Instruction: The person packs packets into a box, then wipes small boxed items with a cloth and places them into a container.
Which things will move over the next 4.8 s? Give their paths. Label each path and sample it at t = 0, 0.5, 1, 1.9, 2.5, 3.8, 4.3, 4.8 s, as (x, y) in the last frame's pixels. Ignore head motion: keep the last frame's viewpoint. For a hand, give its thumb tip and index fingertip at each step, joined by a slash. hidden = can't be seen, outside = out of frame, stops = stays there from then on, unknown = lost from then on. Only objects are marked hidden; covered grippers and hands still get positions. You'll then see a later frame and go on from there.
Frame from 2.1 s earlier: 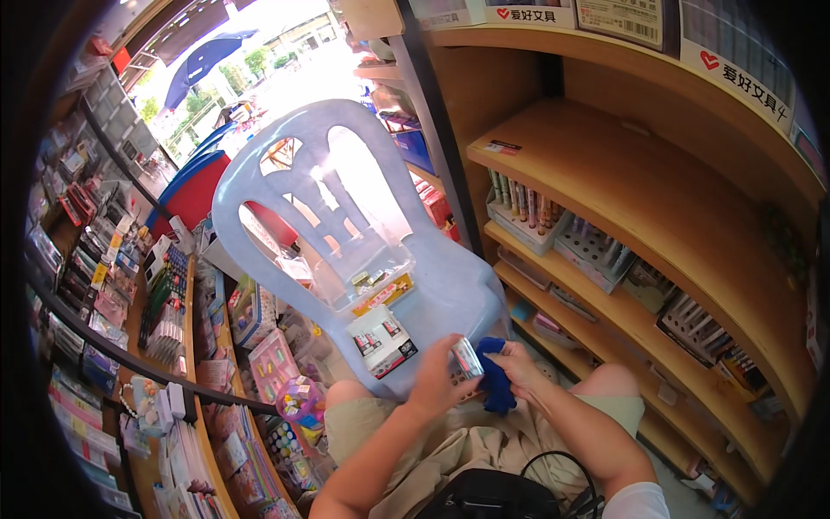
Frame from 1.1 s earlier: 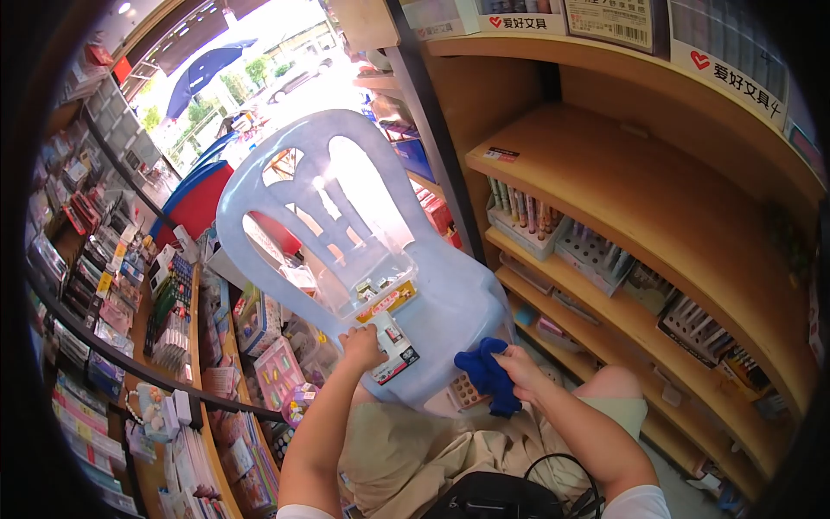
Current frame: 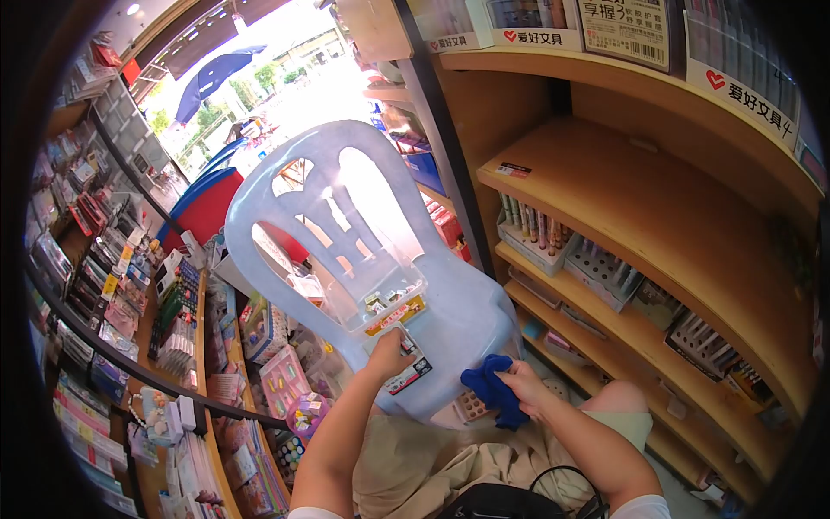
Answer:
blue cloth: (494, 388) (497, 388) (495, 391) (503, 402) (499, 399) stops
small bunch of boxed erasers: (405, 344) (406, 346) (465, 376) (480, 388) (477, 380) (464, 384) hidden hidden
left hand: (414, 359)/(403, 341) (418, 361)/(399, 342) (473, 394)/(459, 360) (499, 407)/(476, 366) (490, 401)/(472, 363) (472, 402)/(464, 361) (382, 304)/(360, 284) (406, 370)/(388, 352)
right hand: (488, 374)/(482, 371) (493, 370)/(486, 370) (482, 379)/(477, 374) (491, 379)/(480, 379) (489, 379)/(478, 378) (482, 390)/(476, 392) (489, 380)/(480, 381) (487, 381)/(480, 382)

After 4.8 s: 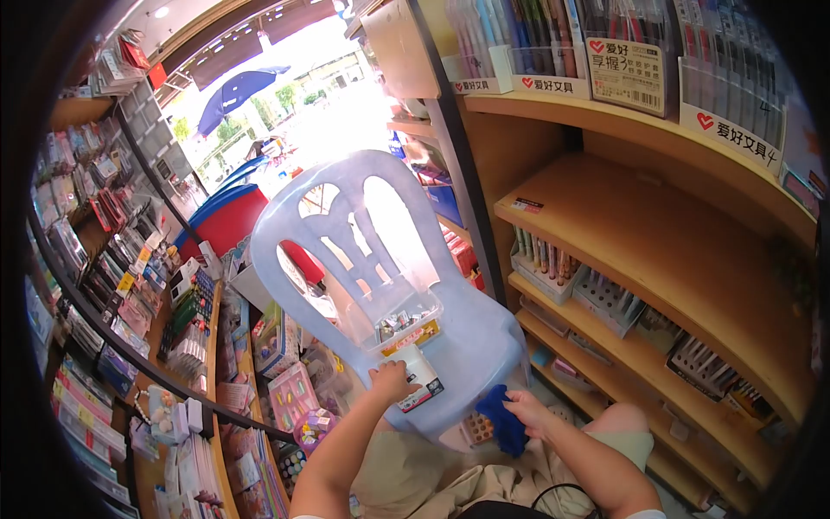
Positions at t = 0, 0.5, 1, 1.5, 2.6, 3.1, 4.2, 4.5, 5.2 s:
blue cloth: (502, 419) (502, 416) (503, 417) (503, 412) (507, 425) (508, 431) (514, 431) (505, 431) (505, 425)
small bunch of boxed erasers: (401, 376) (388, 371) (389, 369) (404, 370) (488, 405) hidden (495, 412) (484, 409) (483, 408)
left hand: (418, 390)/(402, 372) (401, 389)/(391, 366) (404, 394)/(394, 368) (415, 382)/(397, 357) (507, 421)/(492, 384) (501, 430)/(501, 395) (509, 430)/(495, 398) (497, 428)/(484, 394) (496, 423)/(483, 385)

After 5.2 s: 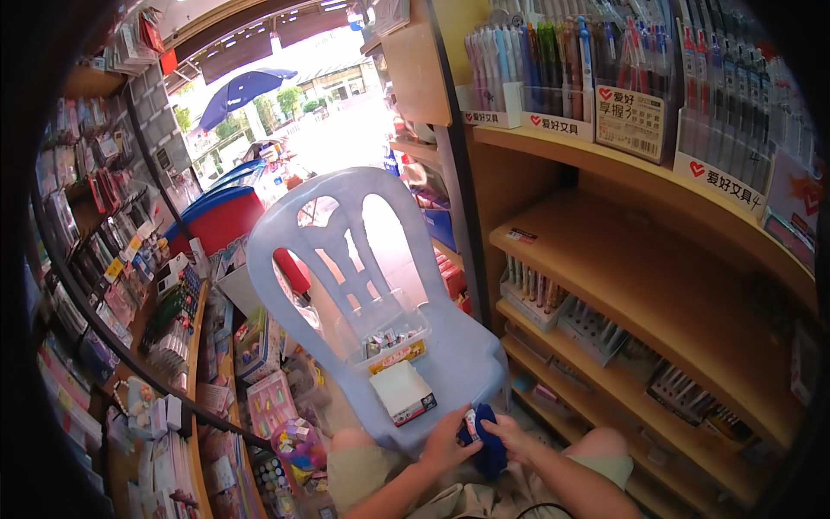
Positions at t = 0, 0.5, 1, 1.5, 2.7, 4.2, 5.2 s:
blue cloth: (488, 444) (482, 455) (479, 440) (492, 428) (498, 429) (422, 464) (427, 447)
white cardboard display box: (403, 393) (403, 393) (403, 393) (404, 395) (398, 409) (418, 418) (420, 418)
left hand: (479, 441)/(469, 404) (459, 442)/(448, 406) (385, 351)/(353, 324) (388, 412)/(375, 406) (382, 427)/(375, 419) (399, 444)/(398, 422) (409, 446)/(398, 417)
right hand: (481, 420)/(470, 422) (475, 429)/(463, 440) (485, 409)/(469, 422) (514, 388)/(488, 398) (495, 415)/(500, 389) (406, 459)/(408, 454) (419, 460)/(417, 436)

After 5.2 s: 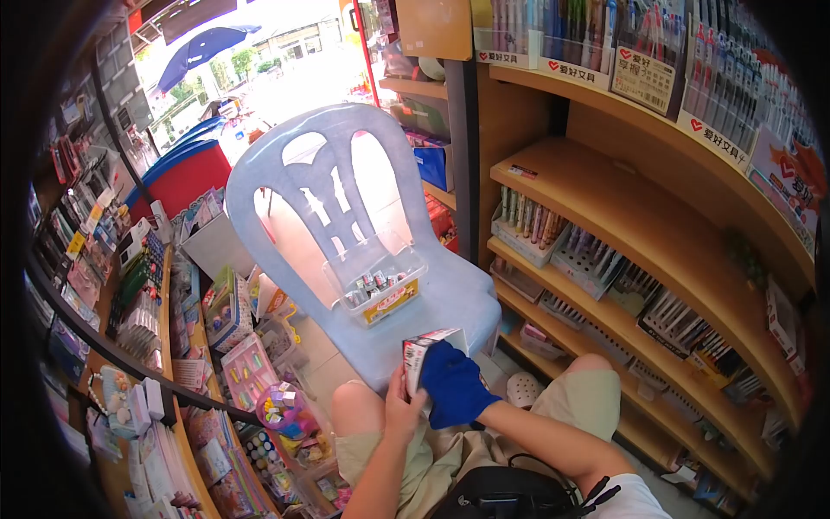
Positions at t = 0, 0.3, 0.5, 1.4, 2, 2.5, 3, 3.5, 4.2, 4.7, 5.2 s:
blue cloth: (453, 385) (455, 394) (463, 390) (476, 380) (443, 254) (429, 297) (414, 287) stops
white cardboard display box: (432, 358) (425, 357) (422, 360) (411, 368) (387, 367) (414, 333) (431, 323) (421, 320) (423, 312) (417, 315) (413, 317)
small boxed eraser: hidden hidden hidden hidden hidden hidden (371, 276) (364, 274) (404, 311) (393, 316) (390, 318)
small boxed eraser: hidden hidden hidden hidden hidden hidden (327, 262) (327, 262) (327, 262) (327, 262) (349, 264)
left hand: (425, 390)/(407, 361) (416, 386)/(395, 362) (411, 385)/(392, 361) (396, 381)/(382, 366) (368, 382)/(362, 377) (400, 334)/(392, 331) (417, 330)/(417, 334) (403, 323)/(409, 328) (408, 323)/(413, 314) (399, 323)/(407, 318) (395, 323)/(403, 319)
right hand: (440, 403)/(435, 377) (436, 409)/(435, 391) (437, 390)/(435, 374) (454, 387)/(455, 366) (431, 248)/(424, 240) (459, 327)/(468, 323) (388, 263)/(382, 255) (366, 290)/(364, 265) (415, 325)/(404, 304) (384, 274)/(382, 266) (382, 282)/(372, 262)

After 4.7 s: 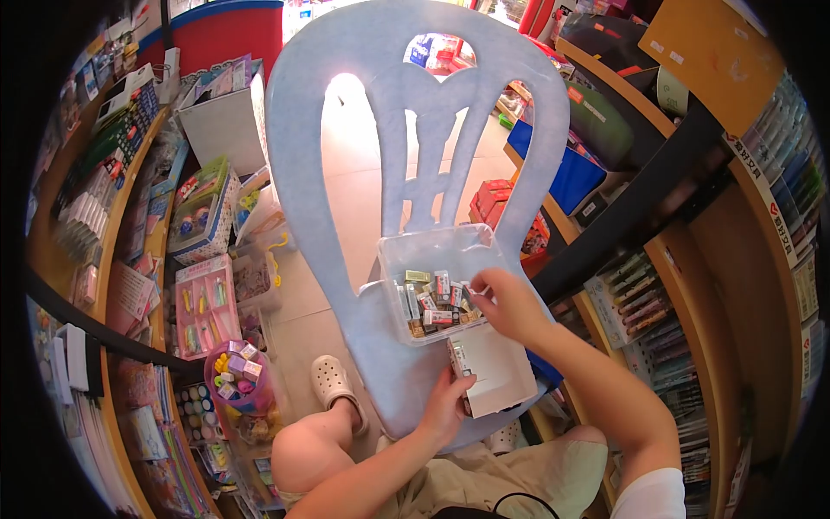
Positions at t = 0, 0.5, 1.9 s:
small boxed eraser: (442, 284) (453, 281) (455, 295)
right hand: (475, 299)/(476, 287) (464, 306)/(460, 271) (550, 381)/(554, 378)

